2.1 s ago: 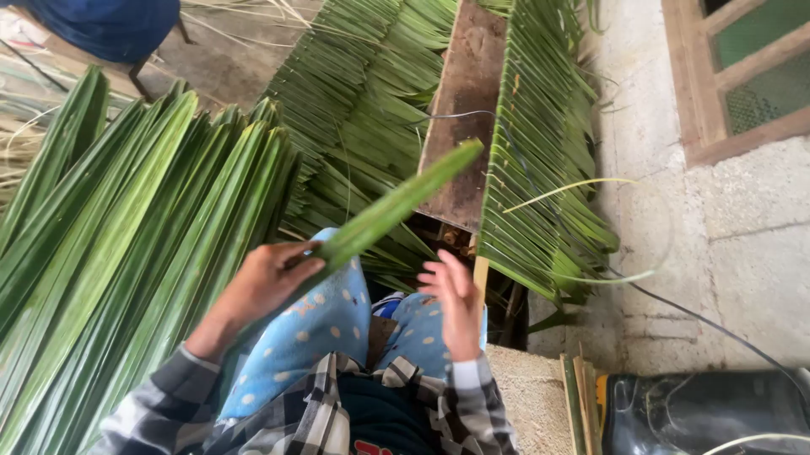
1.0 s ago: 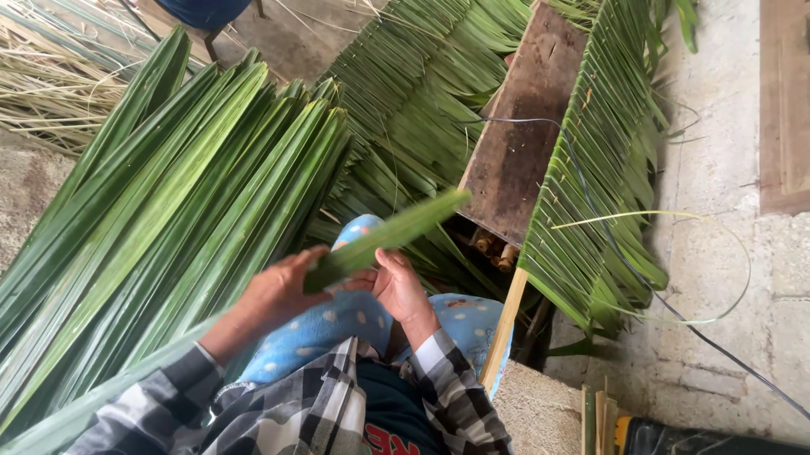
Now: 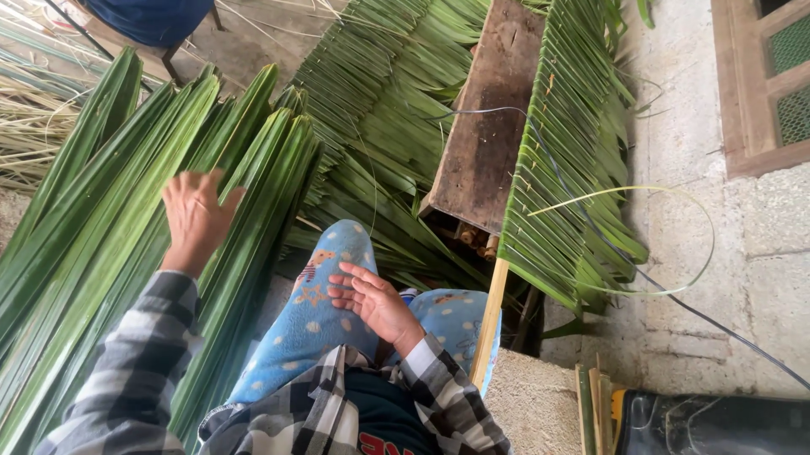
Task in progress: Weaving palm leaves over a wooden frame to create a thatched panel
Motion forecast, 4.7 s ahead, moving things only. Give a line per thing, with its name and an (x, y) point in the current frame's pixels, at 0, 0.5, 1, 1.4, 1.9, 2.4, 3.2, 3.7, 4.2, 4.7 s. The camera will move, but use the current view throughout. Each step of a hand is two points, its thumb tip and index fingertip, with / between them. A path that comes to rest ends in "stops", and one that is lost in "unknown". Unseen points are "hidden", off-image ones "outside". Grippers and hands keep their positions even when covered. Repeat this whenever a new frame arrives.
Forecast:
green palm leaf: hidden hidden hidden (198, 223) (298, 294) (284, 317) (277, 323) (347, 279) (381, 266) (393, 262)
green palm leaf: (127, 215) (127, 215) (127, 215) (127, 215) (127, 215) (132, 224) (138, 205) (322, 254) (396, 247) (421, 246)
left hand: (243, 191)/(220, 171) (232, 227)/(212, 220) (240, 234)/(213, 217) (198, 213)/(197, 208) (333, 294)/(326, 276) (168, 212)/(147, 202) (162, 147)/(167, 158) (321, 251)/(307, 255) (370, 252)/(360, 239) (378, 257)/(369, 238)
right hand: (354, 279)/(342, 262) (354, 280)/(341, 265) (355, 279)/(342, 264) (357, 279)/(345, 265) (335, 259)/(325, 241) (334, 268)/(318, 250) (334, 265)/(316, 251) (360, 252)/(361, 245) (394, 247)/(394, 242) (392, 229)/(394, 230)

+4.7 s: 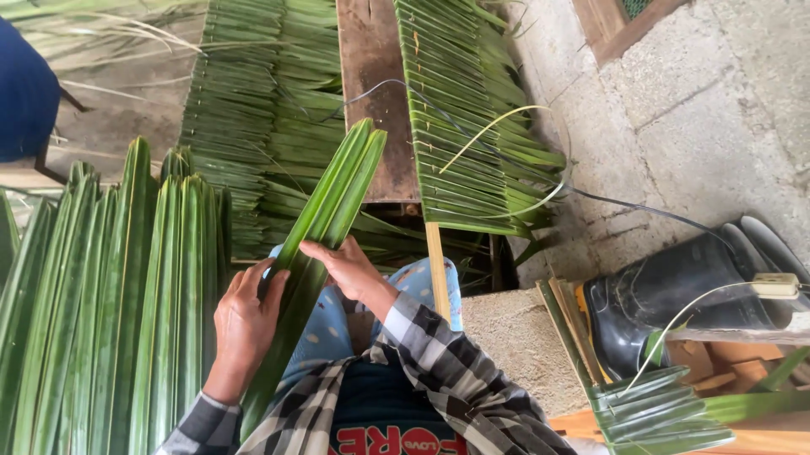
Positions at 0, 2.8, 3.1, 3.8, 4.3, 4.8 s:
green palm leaf: (310, 272) (264, 259) (266, 263) (277, 267) (291, 261) (290, 245)
green palm leaf: (289, 255) (259, 235) (264, 243) (281, 251) (297, 246) (297, 230)
right hand: (295, 241)/(302, 240) (493, 258)/(490, 257) (475, 263)/(473, 261) (464, 244)/(460, 250) (462, 241)/(463, 254) (461, 242)/(459, 248)

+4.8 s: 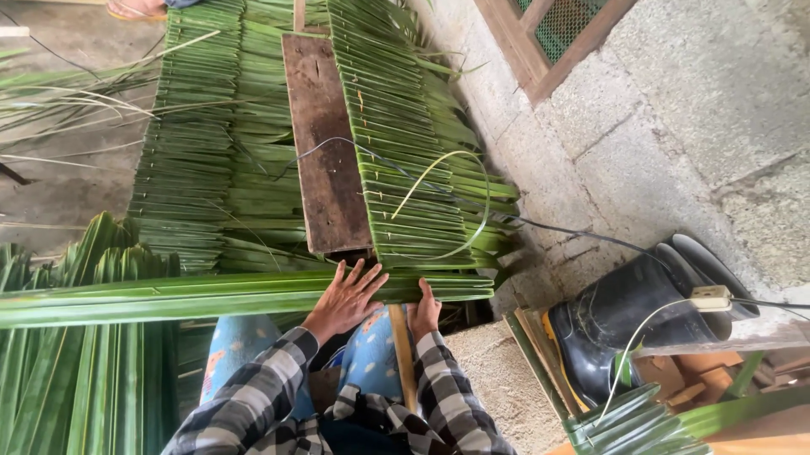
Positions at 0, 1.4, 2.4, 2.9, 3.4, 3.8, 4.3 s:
green palm leaf: (247, 301) (292, 303) (262, 305) (241, 314) (245, 312) (280, 309) (402, 292)
green palm leaf: (247, 287) (295, 289) (262, 291) (241, 301) (245, 300) (282, 299) (405, 285)
left hand: (382, 306)/(387, 274) (385, 306)/(387, 276) (365, 287)/(359, 284) (364, 284)/(362, 292) (375, 286)/(370, 289) (391, 282)/(366, 293) (389, 278)/(376, 283)
right hand: (423, 278)/(423, 283) (406, 277)/(404, 281) (409, 273)/(412, 284) (405, 274)/(410, 286) (404, 276)/(410, 288) (399, 279)/(401, 286) (396, 279)/(397, 287)

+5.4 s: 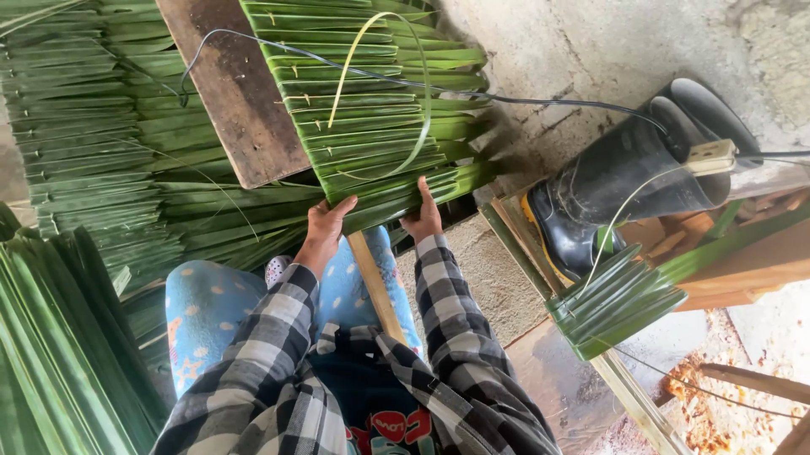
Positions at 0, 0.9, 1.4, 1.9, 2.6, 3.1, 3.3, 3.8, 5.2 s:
green palm leaf: (386, 202) (382, 203) (386, 204) (382, 207) (379, 206) (380, 207) (377, 207) (374, 203) (368, 193)
green palm leaf: (386, 195) (381, 196) (385, 196) (381, 198) (377, 197) (378, 199) (376, 198) (372, 194) (367, 185)
left hand: (360, 196)/(349, 198) (351, 189)/(345, 196) (341, 185)/(338, 199) (328, 182)/(330, 193) (321, 198)/(322, 191) (323, 198)/(318, 195) (320, 197)/(318, 195) (317, 190)/(313, 196) (330, 182)/(321, 203)
right hand: (423, 172)/(411, 182) (420, 180)/(419, 192) (421, 184)/(419, 196) (421, 180)/(420, 195) (418, 181)/(419, 198) (417, 182)/(418, 199) (417, 184)/(417, 202) (414, 175)/(411, 191) (400, 170)/(405, 186)

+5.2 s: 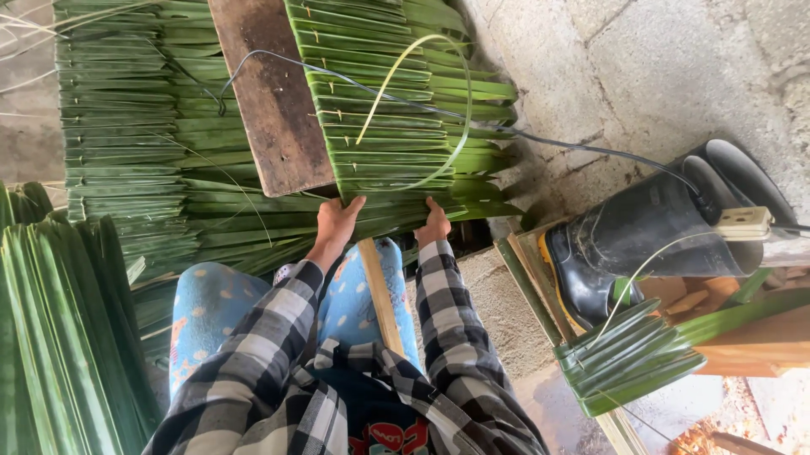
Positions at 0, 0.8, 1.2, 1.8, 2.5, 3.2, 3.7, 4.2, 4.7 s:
green palm leaf: (399, 212) (399, 216) (405, 221) (410, 219) (416, 220) stops
green palm leaf: (399, 205) (399, 208) (405, 213) (409, 211) (415, 212) stops
left hand: (366, 199)/(354, 217) (362, 201)/(356, 216) (365, 202)/(359, 219) (282, 180)/(264, 194) (295, 183)/(298, 189) (281, 185)/(294, 192) (286, 195)/(294, 196) (288, 220)/(283, 218) (284, 199)/(280, 201)
right hand: (432, 194)/(434, 210) (402, 198)/(398, 208) (387, 204)/(392, 216) (387, 204)/(397, 218) (402, 207)/(399, 212) (402, 207)/(397, 212) (403, 208)/(401, 214) (394, 204)/(405, 219) (390, 200)/(402, 216)

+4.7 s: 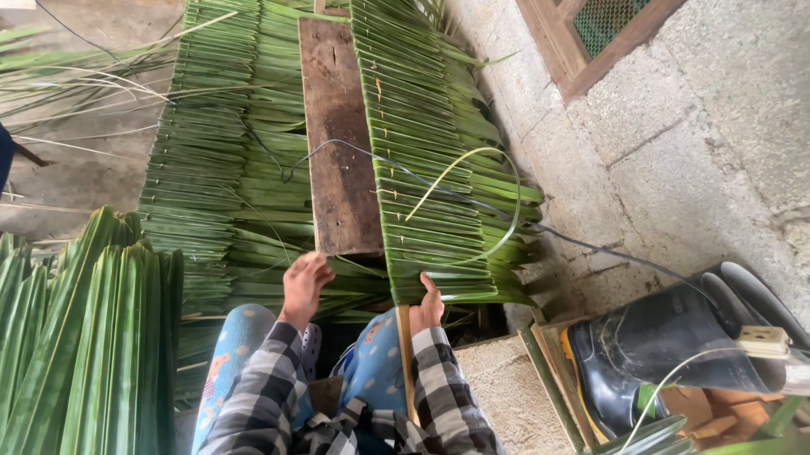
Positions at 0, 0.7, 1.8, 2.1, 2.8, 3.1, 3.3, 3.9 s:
thin pale stitching strip: (516, 177) (524, 178) (525, 177) (523, 174) (510, 164) (507, 166) (505, 163) (491, 200)
left hand: (323, 254)/(318, 256) (386, 255)/(380, 253) (389, 259)/(387, 263) (392, 257)/(389, 262) (409, 212)/(403, 205) (408, 208)/(408, 202) (410, 205)/(409, 200) (407, 246)/(396, 241)

